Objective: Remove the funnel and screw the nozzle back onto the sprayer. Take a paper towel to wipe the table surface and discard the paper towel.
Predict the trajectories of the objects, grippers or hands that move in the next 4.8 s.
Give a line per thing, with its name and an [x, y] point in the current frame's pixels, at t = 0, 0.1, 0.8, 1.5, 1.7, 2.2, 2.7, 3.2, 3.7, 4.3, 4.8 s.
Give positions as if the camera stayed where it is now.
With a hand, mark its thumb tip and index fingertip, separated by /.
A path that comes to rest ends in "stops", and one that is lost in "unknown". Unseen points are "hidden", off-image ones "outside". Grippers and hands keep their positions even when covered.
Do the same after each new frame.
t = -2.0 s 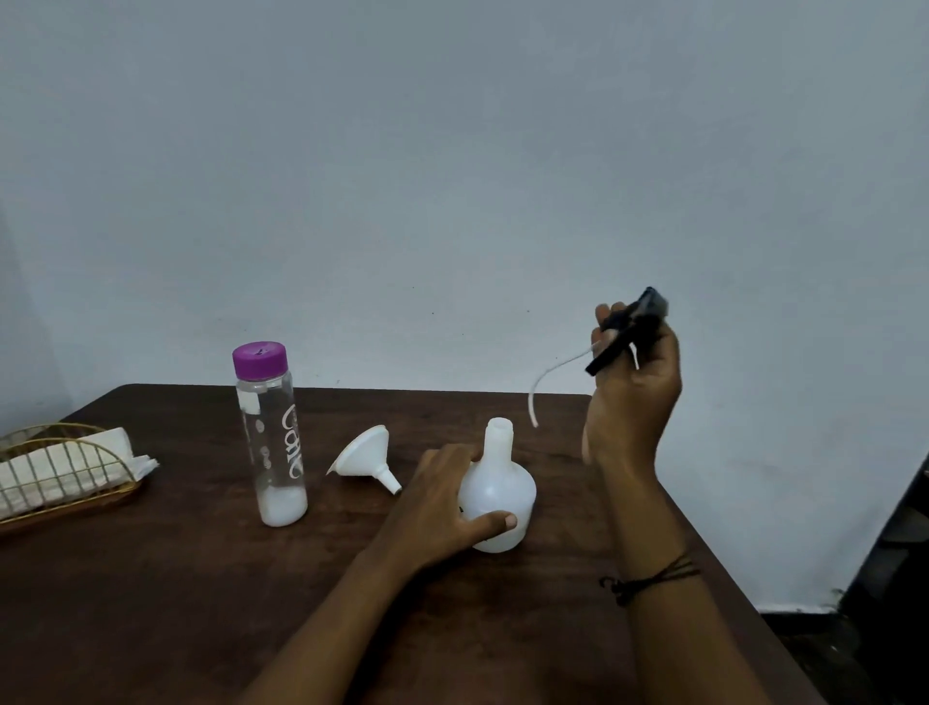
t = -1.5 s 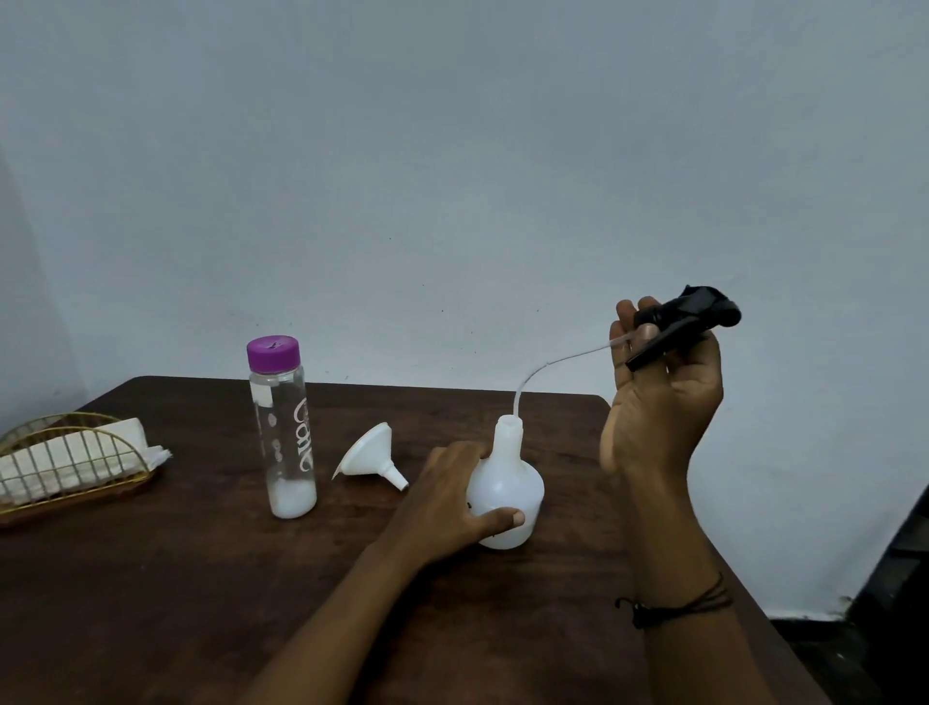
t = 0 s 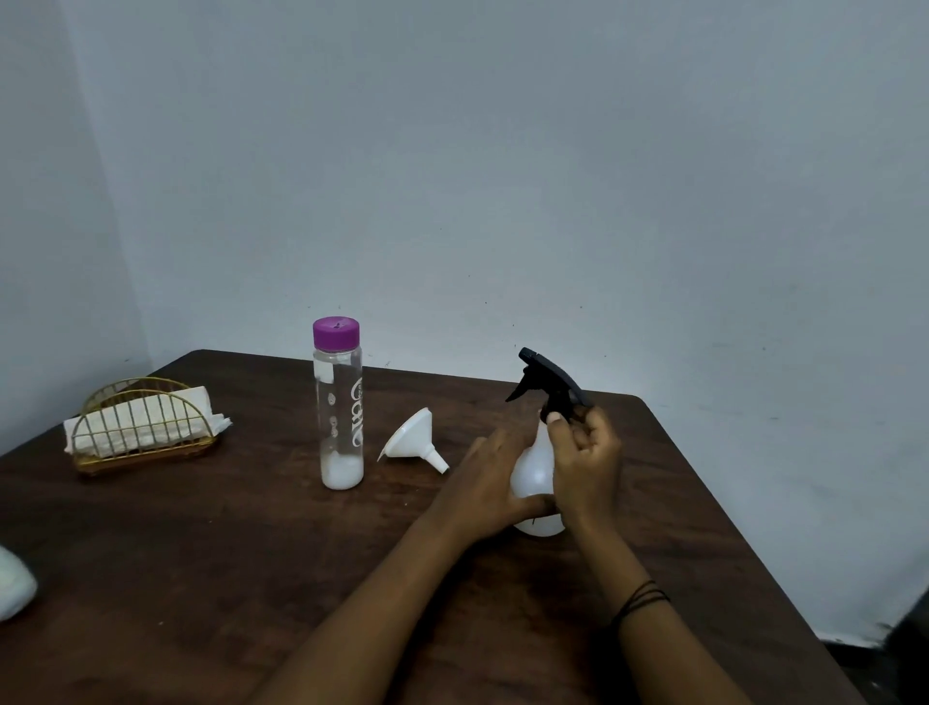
black trigger spray nozzle: [552, 382] [552, 383] [554, 381] [555, 381] [556, 380] [553, 381] [554, 380] [556, 385] [607, 445] [610, 484] [597, 358]
white spray bottle with blue flowers: [540, 483] [538, 483] [539, 481] [545, 479] [549, 477] [545, 477] [543, 477] [545, 484] [723, 579] [764, 617] [580, 461]
left hand: [561, 495]/[537, 434] [561, 494]/[536, 441] [563, 496]/[538, 435] [566, 501]/[536, 436] [567, 510]/[535, 445] [580, 502]/[545, 435] [565, 494]/[535, 435] [577, 511]/[549, 440] [456, 420]/[475, 413] [464, 422]/[476, 424] [466, 426]/[473, 427]
right hand: [551, 414]/[554, 415] [545, 413]/[563, 407] [553, 410]/[549, 411] [542, 412]/[543, 407] [547, 413]/[544, 408] [541, 412]/[541, 407] [542, 410]/[540, 411] [516, 407]/[537, 388] [591, 492]/[586, 479] [594, 535]/[590, 497] [556, 374]/[558, 365]

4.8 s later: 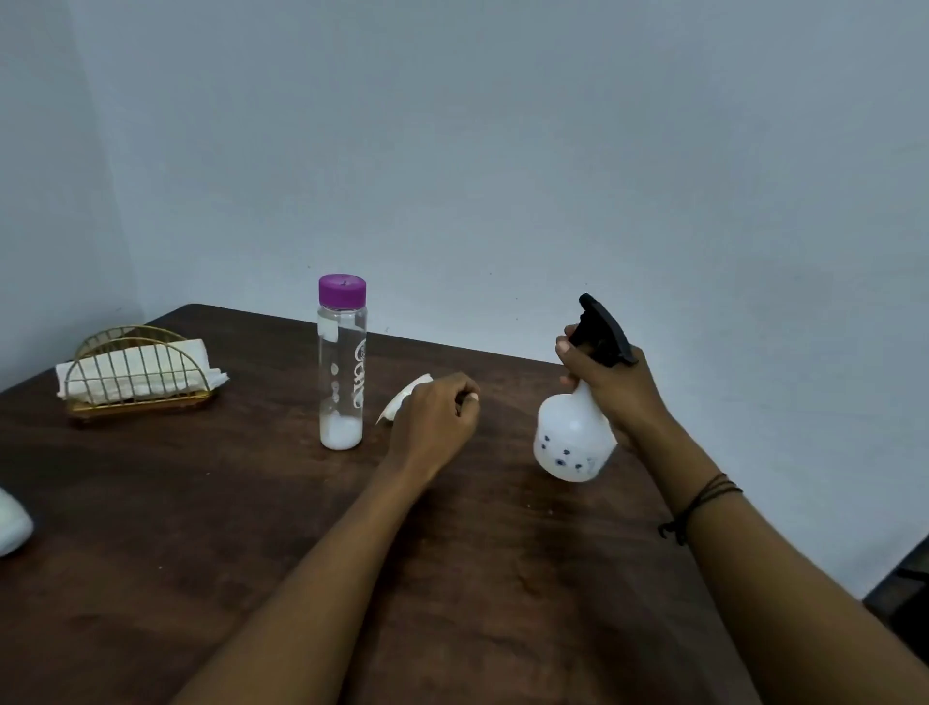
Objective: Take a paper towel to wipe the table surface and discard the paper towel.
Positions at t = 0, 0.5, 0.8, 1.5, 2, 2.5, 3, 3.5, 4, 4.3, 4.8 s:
black trigger spray nozzle: [601, 331] [557, 334] stops
white spray bottle with blue flowers: [575, 433] [534, 430] stops
folded white paper towel: hidden hidden hidden hidden hidden hidden hidden [154, 311] [208, 305] [402, 412] [477, 548]
left hand: [467, 391]/[473, 393] [476, 401]/[480, 405] [470, 386]/[475, 391] [141, 302]/[154, 300] [108, 329]/[114, 320] [127, 336]/[135, 338] [134, 346]/[136, 331] [134, 341]/[118, 322] [191, 336]/[179, 273] [361, 418]/[374, 404] [435, 474]/[459, 436]
right hand: [561, 344]/[563, 336] [519, 349]/[528, 352] [532, 386]/[555, 371] [190, 313]/[186, 317] [206, 345]/[192, 338] [207, 332]/[195, 340] [196, 346]/[192, 358] [202, 274]/[206, 281] [258, 262]/[242, 241] [451, 404]/[432, 393] [507, 590]/[480, 547]

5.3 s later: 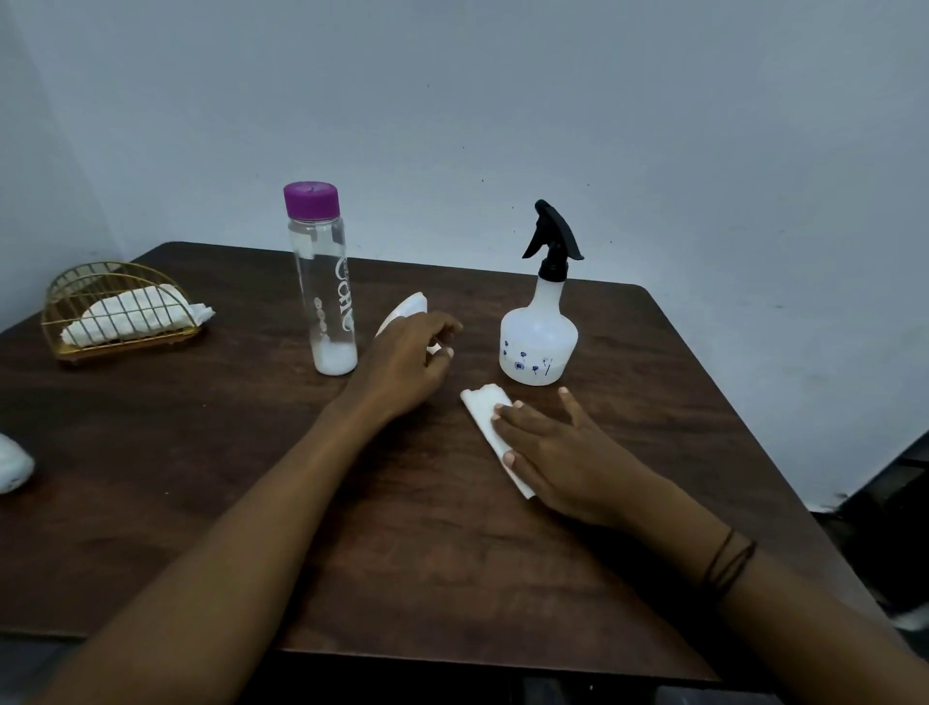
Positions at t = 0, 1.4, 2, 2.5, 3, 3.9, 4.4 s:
folded white paper towel: [498, 433] [492, 436] [548, 439] [537, 425] [523, 438] [592, 419] [782, 445]
left hand: [447, 347]/[459, 330] [477, 373]/[483, 369] [498, 407]/[518, 388] [496, 372]/[490, 388] [508, 403]/[482, 384] [557, 392]/[544, 394] [715, 412]/[714, 403]
right hand: [508, 450]/[492, 413] [508, 475]/[483, 433] [553, 479]/[546, 437] [579, 423]/[568, 428] [547, 444]/[531, 419] [656, 427]/[659, 446] [847, 455]/[855, 442]

